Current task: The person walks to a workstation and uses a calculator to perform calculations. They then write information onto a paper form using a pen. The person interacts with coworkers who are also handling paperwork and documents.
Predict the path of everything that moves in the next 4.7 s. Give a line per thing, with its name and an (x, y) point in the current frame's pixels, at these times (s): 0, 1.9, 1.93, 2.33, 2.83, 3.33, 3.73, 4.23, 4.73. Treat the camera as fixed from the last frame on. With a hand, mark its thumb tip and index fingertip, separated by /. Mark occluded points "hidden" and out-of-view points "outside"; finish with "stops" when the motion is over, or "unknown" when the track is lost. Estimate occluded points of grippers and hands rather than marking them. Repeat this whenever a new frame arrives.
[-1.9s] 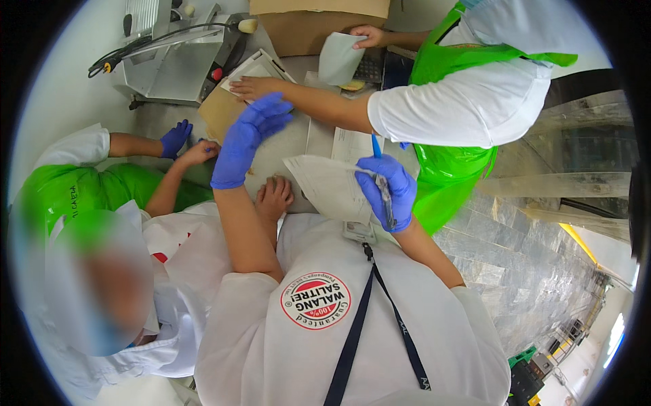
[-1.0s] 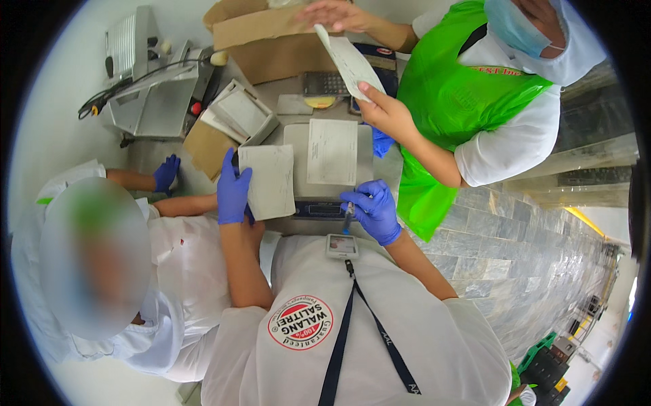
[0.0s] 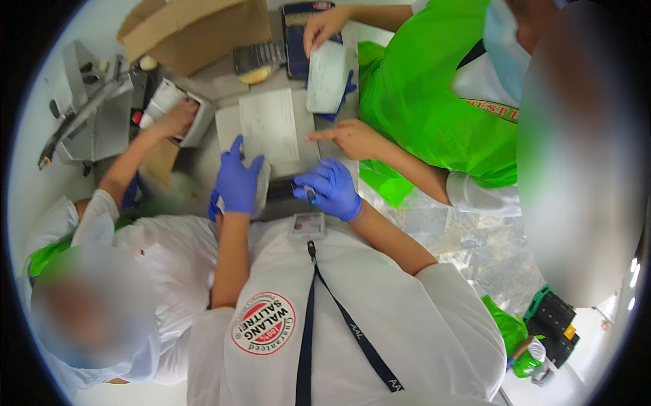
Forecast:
blue ballpoint pen: (303, 192) (297, 191) (296, 191) (296, 185) (299, 160) (300, 159) (298, 159) (310, 152) (296, 153)
white paper slip: (261, 187) (232, 246) (232, 246) (231, 244) (235, 237) (234, 233) (232, 233) (232, 221) (231, 221)
left hand: (260, 159)/(239, 138) (276, 204)/(261, 173) (276, 204)/(260, 174) (278, 204)/(260, 171) (283, 202)/(265, 171) (285, 199)/(265, 167) (284, 201)/(264, 168) (283, 197)/(265, 164) (284, 194)/(268, 162)
right hand: (299, 195)/(299, 182) (292, 197)/(275, 184) (292, 196)/(275, 183) (288, 189)/(276, 178) (284, 156)/(286, 156) (286, 156)/(287, 155) (285, 156)/(287, 156) (300, 150)/(298, 137) (288, 157)/(284, 139)

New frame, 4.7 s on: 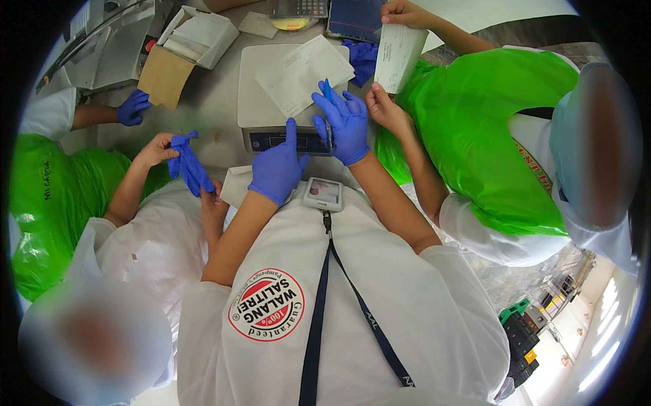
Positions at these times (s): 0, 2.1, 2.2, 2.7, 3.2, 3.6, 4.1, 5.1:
blue ballpoint pen: (328, 115) hidden hidden (289, 132) (305, 117) (299, 91) (297, 85) hidden
white paper slip: (238, 186) (267, 131) (261, 143) (270, 169) (218, 139) (199, 87) (174, 38) (174, 38)
left hand: (304, 158)/(289, 118) (274, 121)/(267, 90) (285, 119)/(278, 84) (283, 137)/(279, 104) (225, 103)/(223, 84) (160, 76)/(156, 64) (152, 53)/(151, 47) (278, 145)/(281, 126)
right hand: (316, 117)/(315, 96) (568, 316)/(577, 326) (555, 324)/(566, 334) (282, 144)/(273, 120) (298, 125)/(292, 100) (312, 90)/(295, 69) (319, 96)/(311, 66) (349, 189)/(348, 178)

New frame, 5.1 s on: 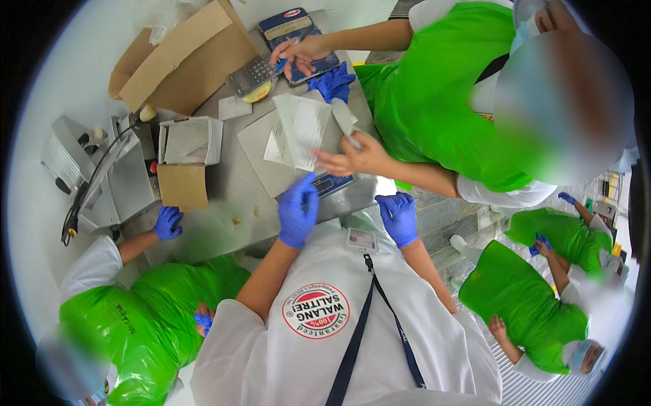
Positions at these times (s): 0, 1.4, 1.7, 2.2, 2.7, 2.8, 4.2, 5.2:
left hand: (312, 193)/(308, 177) (504, 257)/(505, 255) (513, 234)/(512, 232) (552, 241)/(550, 240) (577, 215)/(577, 216) (581, 209)/(582, 210) (536, 179)/(531, 179) (574, 159)/(571, 156)
right hand: (383, 207)/(378, 198) (438, 266)/(437, 259) (457, 246)/(456, 240) (481, 248)/(480, 245) (515, 241)/(514, 238) (531, 228)/(532, 223) (581, 199)/(581, 197) (585, 192)/(584, 192)

